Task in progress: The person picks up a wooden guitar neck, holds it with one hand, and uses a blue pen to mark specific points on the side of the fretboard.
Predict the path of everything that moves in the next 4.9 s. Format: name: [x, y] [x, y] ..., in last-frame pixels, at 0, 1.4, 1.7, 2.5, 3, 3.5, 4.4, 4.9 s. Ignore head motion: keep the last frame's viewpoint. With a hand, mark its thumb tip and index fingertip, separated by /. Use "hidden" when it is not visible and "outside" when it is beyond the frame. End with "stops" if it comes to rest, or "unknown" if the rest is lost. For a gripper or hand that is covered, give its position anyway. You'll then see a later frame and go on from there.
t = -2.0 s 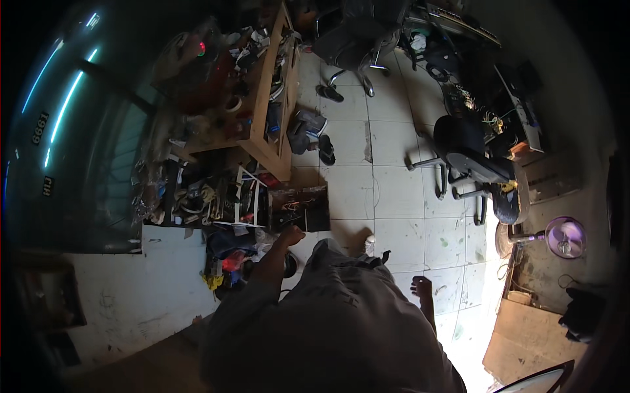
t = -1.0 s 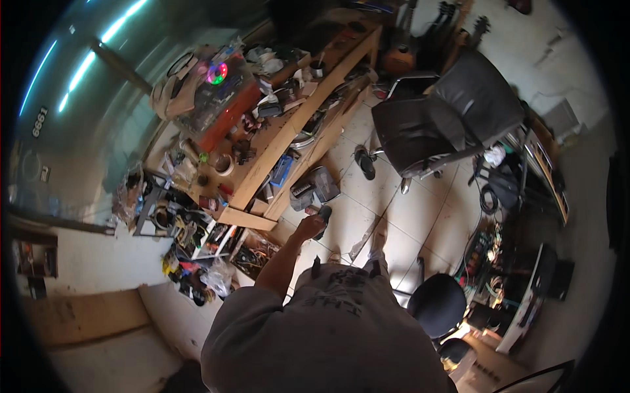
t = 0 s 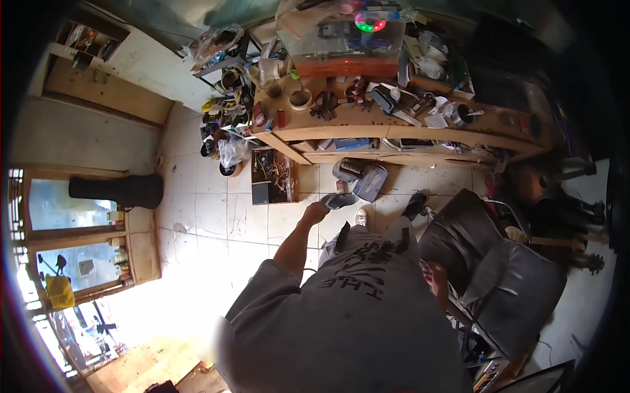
light purple pen: hidden [474, 125] [501, 119] [511, 100] [488, 102] [490, 102] [509, 112] [505, 114]
left hand: [328, 209]/[326, 211] [358, 217]/[355, 220] [364, 199]/[362, 198] [428, 94]/[442, 100] [431, 73]/[453, 76] [426, 72]/[449, 73] [479, 115]/[479, 127] [482, 116]/[480, 129]
right hand: [430, 262]/[428, 264] [477, 118]/[476, 123] [493, 119]/[493, 123] [497, 102]/[494, 104] [474, 107]/[472, 108] [474, 104]/[473, 103] [497, 112]/[494, 113] [492, 116]/[489, 117]

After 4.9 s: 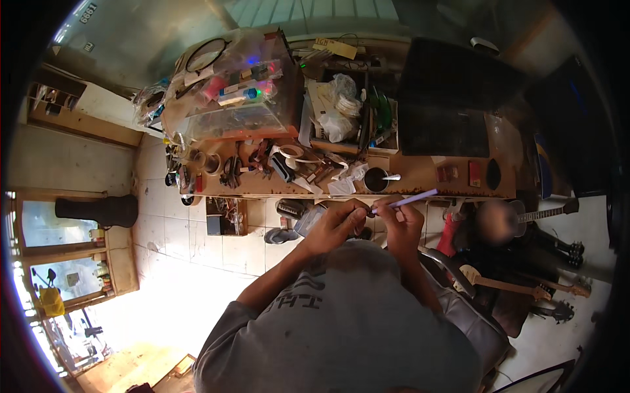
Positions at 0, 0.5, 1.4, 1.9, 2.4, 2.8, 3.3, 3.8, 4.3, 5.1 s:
left hand: [362, 210]/[363, 221] [379, 212]/[379, 221] [275, 277]/[275, 275] [269, 297]/[270, 296] [260, 328]/[265, 328] [235, 327]/[240, 327] [200, 311]/[205, 312] [169, 305]/[173, 307] [149, 289]/[152, 288] [147, 284]/[151, 286]
right hand: [381, 207]/[379, 205] [386, 205]/[386, 202] [431, 173]/[426, 177] [373, 254]/[378, 253] [302, 247]/[308, 244] [256, 245]/[261, 243] [224, 223]/[228, 222] [182, 246]/[187, 245] [194, 233]/[199, 233] [225, 187]/[229, 174]

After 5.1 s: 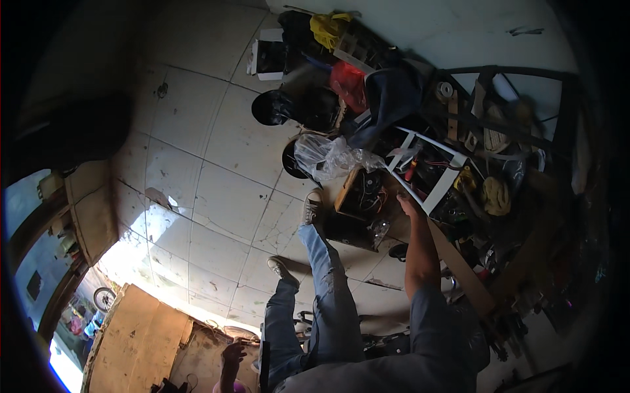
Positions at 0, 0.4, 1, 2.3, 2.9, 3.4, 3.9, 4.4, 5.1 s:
left hand: [240, 349]/[243, 345] [229, 336]/[231, 330] [155, 266]/[160, 263] [99, 88]/[101, 95] unknown
right hand: [396, 191]/[409, 176] [378, 228]/[386, 217] [338, 215]/[346, 204] outside outside unknown

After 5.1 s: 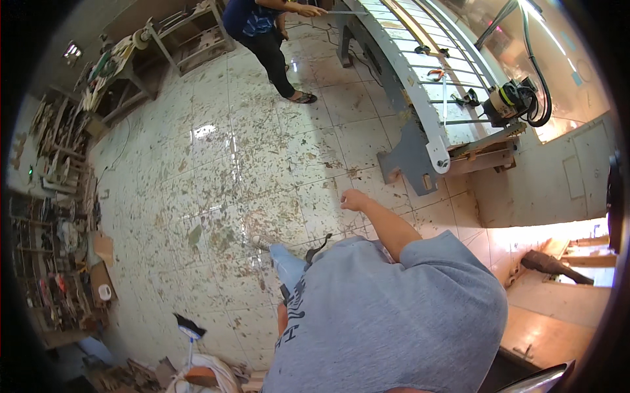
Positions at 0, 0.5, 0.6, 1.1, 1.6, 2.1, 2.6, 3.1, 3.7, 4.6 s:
left hand: [285, 296]/[287, 296] [190, 247]/[193, 250] [183, 231]/[187, 233] [163, 209]/[167, 214] [158, 189]/[161, 194] [135, 146]/[137, 150] [152, 115]/[153, 120] [144, 111]/[146, 116] [128, 127]/[129, 132] [101, 144]/[103, 145]
right hand: [342, 208]/[343, 202] [306, 230]/[312, 226] [297, 229]/[303, 225] [253, 184]/[261, 182] [224, 149]/[231, 150] [188, 134]/[193, 134] [214, 117]/[217, 117] [208, 63]/[209, 64] [162, 76]/[162, 78] [125, 93]/[128, 93]

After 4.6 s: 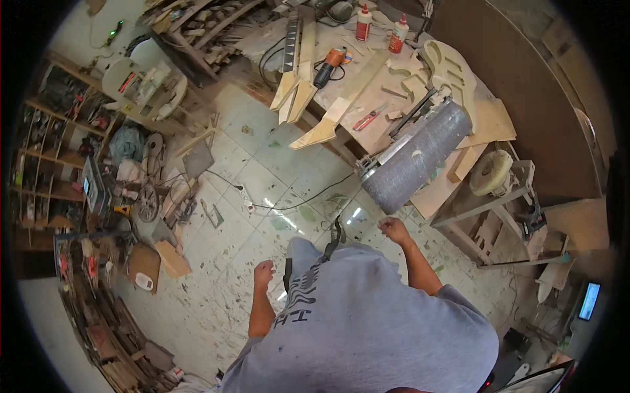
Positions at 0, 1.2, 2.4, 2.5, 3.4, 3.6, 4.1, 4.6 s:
blue pen: hidden hidden hidden hidden [306, 389] [308, 390] outside [277, 346]
left hand: [270, 263]/[273, 262] [301, 148]/[300, 148] [321, 137]/[320, 138] [322, 137]/[320, 138] [272, 135]/[272, 138] [264, 124]/[264, 128] [292, 64]/[292, 73] [297, 60]/[297, 65]
right hand: [380, 226]/[382, 226] [330, 275]/[327, 274] [269, 240]/[268, 242] [268, 232]/[266, 236] [313, 383]/[321, 377] [304, 388]/[311, 384] outside [283, 331]/[285, 327]

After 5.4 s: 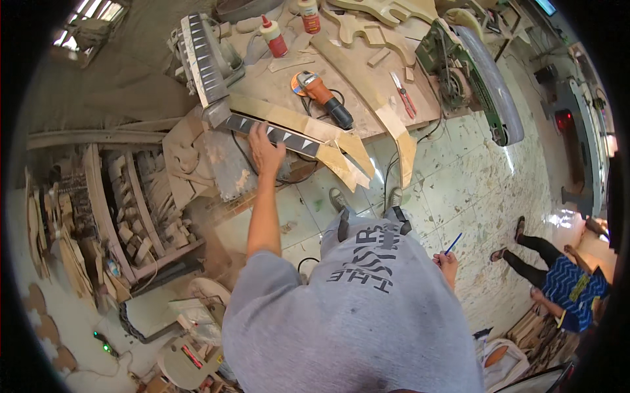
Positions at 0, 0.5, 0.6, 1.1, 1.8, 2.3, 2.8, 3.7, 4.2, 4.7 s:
blue pen: [452, 246] [442, 266] [440, 262] [491, 227] [528, 191] [521, 184] [530, 168] [533, 189] [527, 196] [526, 204]
wooden guitar neck with dark inlaid fretboard: [282, 139] [285, 141] [287, 145] [368, 180] [537, 142] [497, 101] [503, 109] [546, 119] [541, 115] [517, 112]
left hand: [277, 141]/[261, 123] [262, 142]/[270, 126] [263, 149]/[272, 132] [325, 193]/[331, 169] [487, 138]/[469, 100] [491, 73]/[466, 55] [488, 72]/[464, 62] [480, 59]/[490, 58] stops
right hand: [442, 252]/[441, 252] [432, 275]/[438, 267] [430, 273]/[437, 265] [478, 234]/[481, 230] [520, 197]/[520, 193] [513, 194]/[512, 190] [526, 179]/[524, 176] [524, 192]/[532, 181] [517, 191]/[529, 187] [519, 197]/[527, 189]

